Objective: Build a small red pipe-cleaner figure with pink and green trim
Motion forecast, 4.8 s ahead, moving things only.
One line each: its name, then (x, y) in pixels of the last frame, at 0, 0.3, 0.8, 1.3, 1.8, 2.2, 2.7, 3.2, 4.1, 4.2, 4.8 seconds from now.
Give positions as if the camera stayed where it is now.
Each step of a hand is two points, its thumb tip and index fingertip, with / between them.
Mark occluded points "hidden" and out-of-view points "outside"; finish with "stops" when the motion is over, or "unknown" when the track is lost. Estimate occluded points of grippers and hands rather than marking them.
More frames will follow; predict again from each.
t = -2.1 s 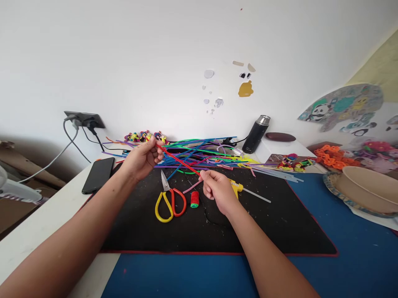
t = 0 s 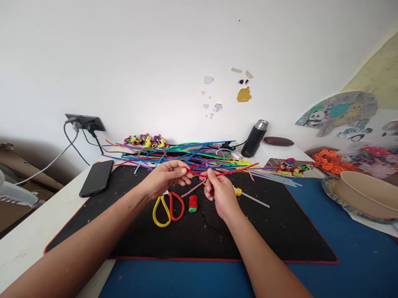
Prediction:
red pipe cleaner: (223, 174) (222, 174) (230, 172) (221, 158) (204, 152) (194, 161) (200, 165) (222, 162) (214, 157) (221, 162) (214, 160)
left hand: (189, 170)/(188, 170) (188, 168)/(184, 169) (196, 175)/(191, 177) (195, 187)/(191, 189) (200, 190)/(193, 193) (195, 176)/(193, 181) (193, 169)/(193, 175) (199, 176)/(193, 183) (194, 181)/(189, 188) (194, 178)/(190, 185) (199, 183)/(192, 186)
right hand: (207, 168)/(201, 176) (207, 168)/(201, 177) (205, 169)/(202, 177) (199, 174)/(199, 184) (199, 174)/(195, 182) (188, 182)/(188, 197) (196, 176)/(194, 186) (204, 170)/(204, 181) (198, 175)/(198, 185) stops

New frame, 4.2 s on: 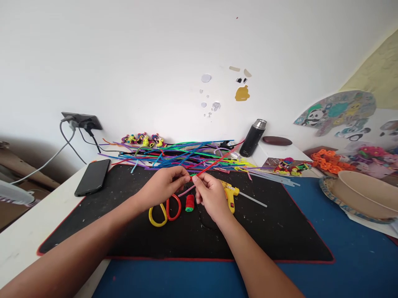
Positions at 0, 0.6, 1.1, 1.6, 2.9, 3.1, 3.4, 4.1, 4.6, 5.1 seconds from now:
red pipe cleaner: (218, 161) (211, 159) (217, 173) (197, 153) (188, 176) (188, 177) (160, 159) (205, 151) (210, 156) (223, 172)
left hand: (191, 177)/(187, 184) (196, 182)/(189, 186) (192, 174)/(185, 181) (189, 172)/(183, 175) (184, 176)/(186, 179) (189, 178)/(188, 183) (183, 174)/(186, 177) (198, 180)/(192, 183) (196, 180)/(188, 184) (193, 176)/(188, 182)
right hand: (193, 175)/(194, 186) (193, 175)/(194, 185) (196, 172)/(194, 181) (190, 177)/(189, 187) (193, 176)/(189, 184) (195, 175)/(191, 183) (188, 179)/(185, 188) (198, 172)/(197, 178) (197, 172)/(198, 180) (193, 175)/(193, 180)

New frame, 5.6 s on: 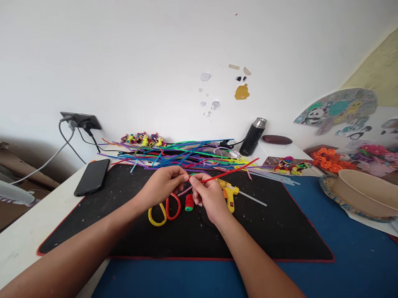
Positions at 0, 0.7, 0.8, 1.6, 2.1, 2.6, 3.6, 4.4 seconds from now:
red pipe cleaner: (225, 174) (229, 176) (231, 177) (232, 183) (232, 183) (234, 186) (231, 182) (230, 186)
left hand: (192, 175)/(186, 183) (193, 180)/(187, 179) (195, 182)/(188, 182) (193, 180)/(187, 182) (193, 182)/(187, 182) (193, 180)/(190, 181) (193, 181)/(190, 181) (190, 175)/(186, 174)

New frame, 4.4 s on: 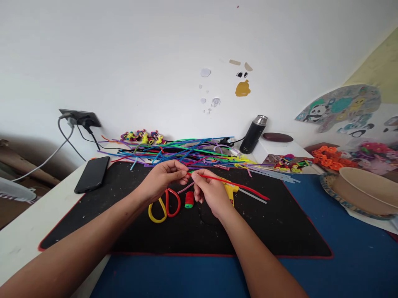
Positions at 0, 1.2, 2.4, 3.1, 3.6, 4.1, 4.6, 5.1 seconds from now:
red pipe cleaner: (230, 183) (195, 175) (190, 177) (183, 179) (184, 180) (189, 180) (192, 180) (187, 178)
left hand: (190, 173)/(186, 171) (192, 179)/(187, 183) (193, 175)/(192, 180) (184, 170)/(189, 174) (182, 172)/(186, 176) (185, 181)/(190, 179) (187, 180)/(184, 178) (183, 172)/(181, 172)
right hand: (192, 172)/(192, 178) (195, 175)/(190, 171) (186, 181)/(181, 187) (182, 188)/(184, 198) (182, 189)/(186, 198) (192, 180)/(192, 187) (193, 176)/(191, 185) (187, 183)/(191, 195)

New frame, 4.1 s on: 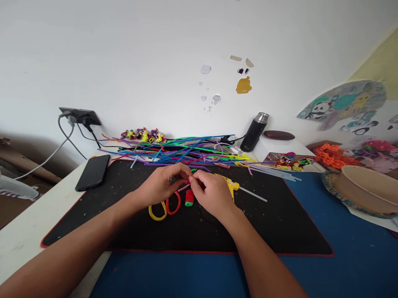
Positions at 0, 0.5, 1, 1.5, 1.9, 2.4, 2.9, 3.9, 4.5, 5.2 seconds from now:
left hand: (185, 179)/(189, 177) (187, 178)/(184, 176) (182, 170)/(181, 170) (183, 178)/(185, 177) (186, 181)/(183, 179) (183, 176)/(184, 179) (189, 174)/(190, 172) (188, 177)/(183, 181) (188, 172)/(182, 175) (182, 176)/(182, 180)
right hand: (192, 178)/(192, 186) (193, 174)/(191, 183) (187, 181)/(191, 193) (191, 179)/(192, 189) (191, 176)/(190, 185) (186, 176)/(187, 189) (185, 177)/(185, 189) (186, 176)/(187, 188) (182, 183)/(183, 191) (187, 181)/(188, 190)

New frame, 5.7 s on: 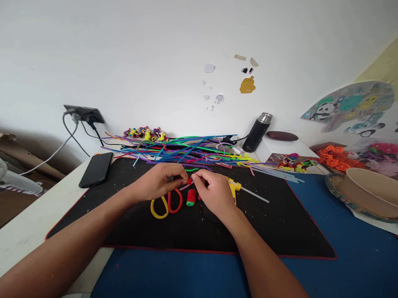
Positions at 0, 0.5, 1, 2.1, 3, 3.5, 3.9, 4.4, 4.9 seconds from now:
left hand: (187, 180)/(187, 185) (188, 179)/(186, 183) (186, 170)/(185, 174) (191, 182)/(190, 185) (194, 176)/(191, 175) (189, 175)/(195, 175) (186, 174)/(190, 174) (187, 170)/(186, 178) (188, 170)/(189, 176)
right hand: (194, 175)/(192, 183) (192, 173)/(191, 182) (185, 177)/(183, 187) (193, 175)/(192, 184) (192, 172)/(192, 178) (191, 174)/(191, 181) (189, 176)/(192, 188) (187, 179)/(189, 192) (186, 176)/(188, 187)

